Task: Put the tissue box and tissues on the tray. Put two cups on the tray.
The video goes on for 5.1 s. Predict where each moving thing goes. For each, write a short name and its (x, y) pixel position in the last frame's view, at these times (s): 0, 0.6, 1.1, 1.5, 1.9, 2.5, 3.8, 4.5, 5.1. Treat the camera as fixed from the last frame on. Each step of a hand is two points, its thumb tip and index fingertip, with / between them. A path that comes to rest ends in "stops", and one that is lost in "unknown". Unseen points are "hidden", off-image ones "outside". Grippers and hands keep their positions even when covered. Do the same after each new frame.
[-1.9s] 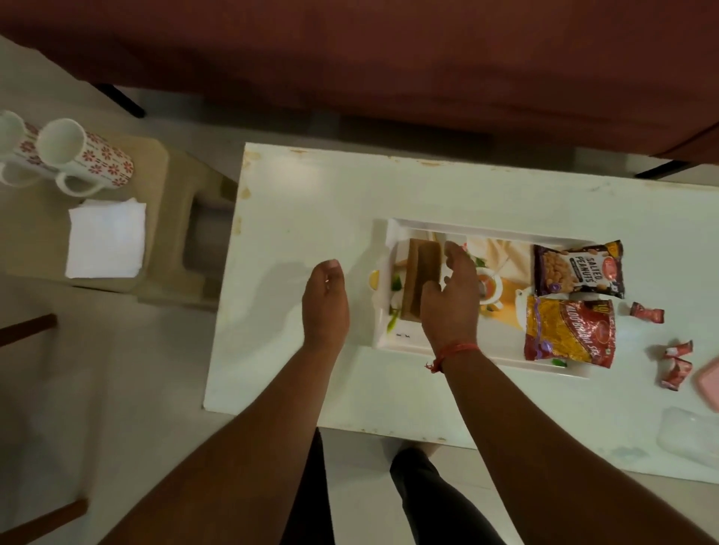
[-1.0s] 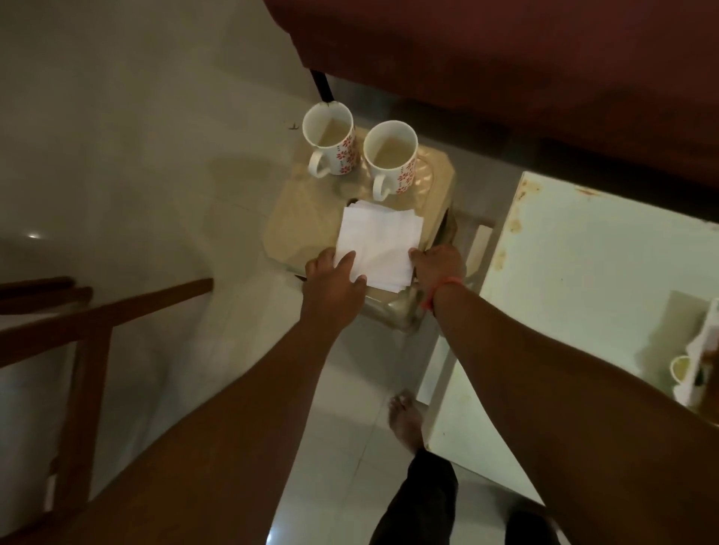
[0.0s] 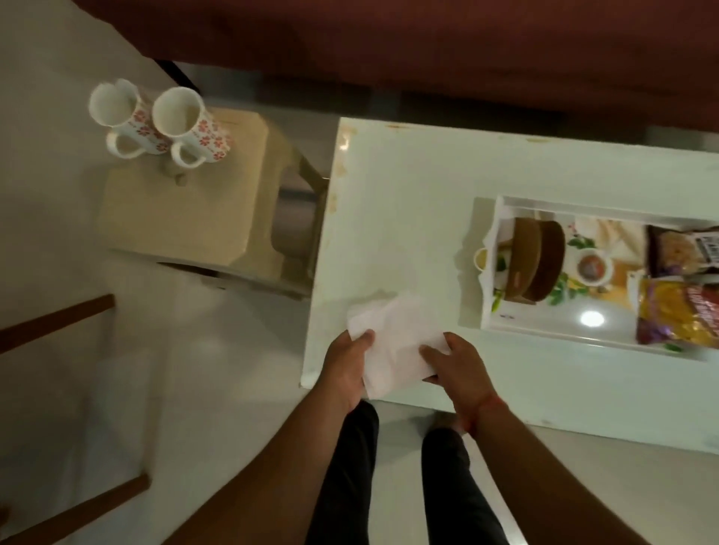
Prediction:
stack of white tissues: (395, 343) (468, 325) (477, 335) (497, 335) (551, 286) (542, 271) (553, 271) stops
white mug with red flowers: (127, 117) (127, 117) (127, 117) (127, 117) (127, 117) (127, 117) (127, 117) (129, 111) (152, 97)
white mug with red flowers: (191, 126) (191, 126) (191, 126) (191, 126) (191, 126) (191, 126) (191, 126) (190, 126) (211, 129)
left hand: (372, 335)/(377, 329) (468, 326)/(477, 321) (464, 300)/(477, 316) (496, 314)/(479, 308) (556, 238)/(556, 231) (542, 217)/(547, 209) (319, 226)/(312, 237) (131, 131)/(90, 66) (164, 114)/(135, 63)
right hand: (422, 347)/(421, 341) (481, 360)/(480, 347) (491, 375)/(481, 355) (526, 345)/(516, 343) (542, 311)/(537, 312) (531, 299)/(530, 298) (333, 256)/(339, 270) (192, 150)/(141, 90) (212, 145)/(172, 95)

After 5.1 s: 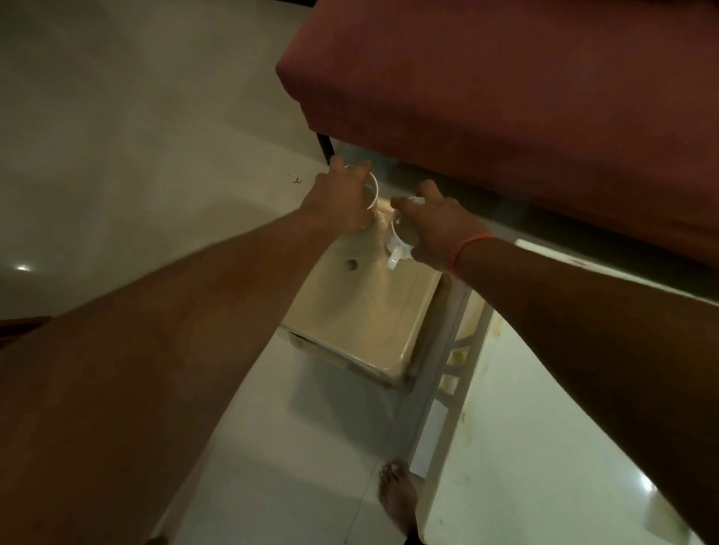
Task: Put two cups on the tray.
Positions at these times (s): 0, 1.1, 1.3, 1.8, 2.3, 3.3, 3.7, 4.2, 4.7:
white mug with red flowers: (361, 191) outside outside outside outside outside outside outside outside
white mug with red flowers: (406, 230) outside outside outside outside outside outside stops
left hand: (376, 213)/(365, 164) outside outside outside outside outside outside outside outside/(700, 415)
right hand: (417, 254)/(395, 200) outside outside outside outside outside outside outside outside

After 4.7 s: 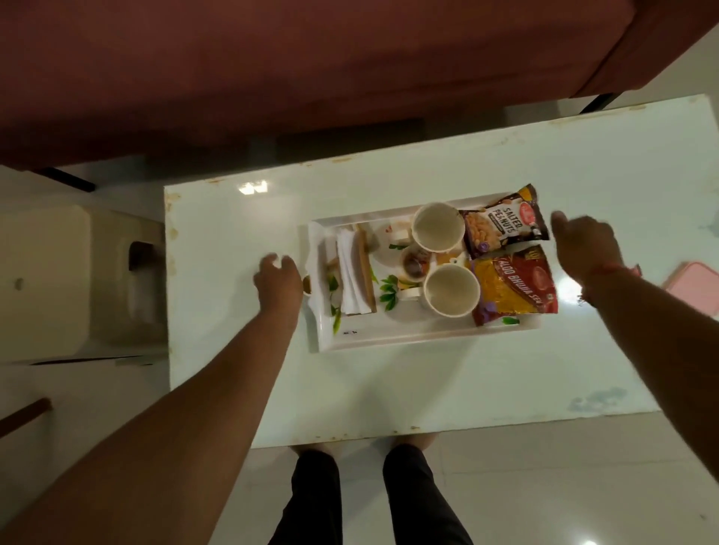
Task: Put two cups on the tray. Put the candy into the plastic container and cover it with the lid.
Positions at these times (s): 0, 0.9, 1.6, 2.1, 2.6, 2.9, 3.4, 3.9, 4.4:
red wrapped candy: (627, 276) (627, 276) (627, 276) (627, 276) (627, 276) (627, 276) (628, 272) (706, 332) (712, 357)
red wrapped candy: (629, 301) (629, 301) (629, 301) (629, 301) (629, 301) (629, 301) (695, 322) outside outside
left hand: (284, 260)/(280, 255) (294, 250)/(308, 265) (291, 253)/(300, 264) (398, 252)/(382, 213) (590, 283)/(604, 233) (623, 290)/(616, 279) (622, 281)/(617, 275) (699, 337)/(693, 336) (703, 333)/(682, 332)
right hand: (552, 206)/(559, 240) (536, 188)/(512, 229) (546, 208)/(538, 238) (500, 245)/(519, 232) (640, 288)/(654, 252) (669, 298)/(678, 288) (661, 291)/(650, 280) outside outside

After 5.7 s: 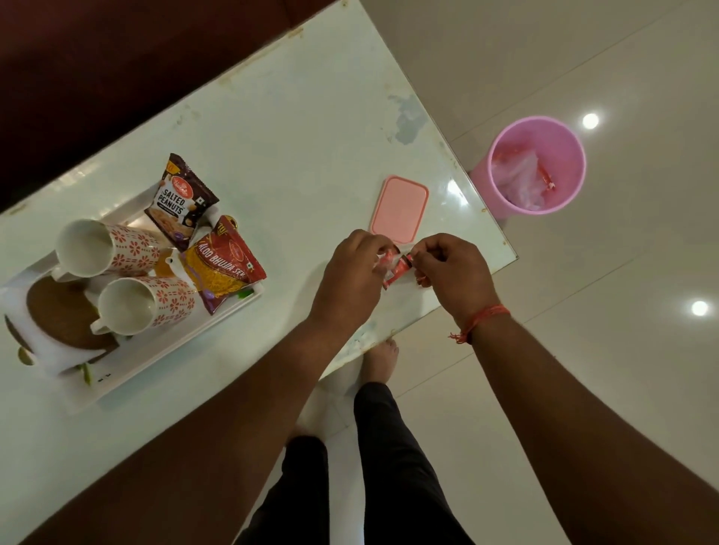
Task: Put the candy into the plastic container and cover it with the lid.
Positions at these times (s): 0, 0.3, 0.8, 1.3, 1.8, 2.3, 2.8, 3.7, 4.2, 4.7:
pink plastic lid: (399, 209) (399, 209) (399, 209) (403, 178) (395, 237) (401, 265) (401, 269) (339, 224) (297, 185) (289, 184)
clear plastic container: (404, 270) (404, 270) (404, 270) (404, 270) (404, 270) (401, 275) (400, 277) (330, 233) (288, 194) (277, 197)
left hand: (390, 264)/(388, 241) (363, 262)/(364, 247) (361, 254)/(362, 257) (340, 242)/(343, 246) (369, 243)/(359, 234) (369, 271)/(368, 266) (374, 276)/(372, 270) (305, 208)/(313, 208) (274, 154)/(266, 164) (235, 149)/(221, 140)
right hand: (420, 249)/(414, 255) (424, 253)/(420, 251) (426, 207)/(390, 176) (428, 173)/(426, 156) (408, 273)/(401, 241) (430, 269)/(429, 225) (435, 270)/(427, 229) (331, 249)/(369, 206) (285, 217)/(327, 174) (284, 205)/(327, 159)

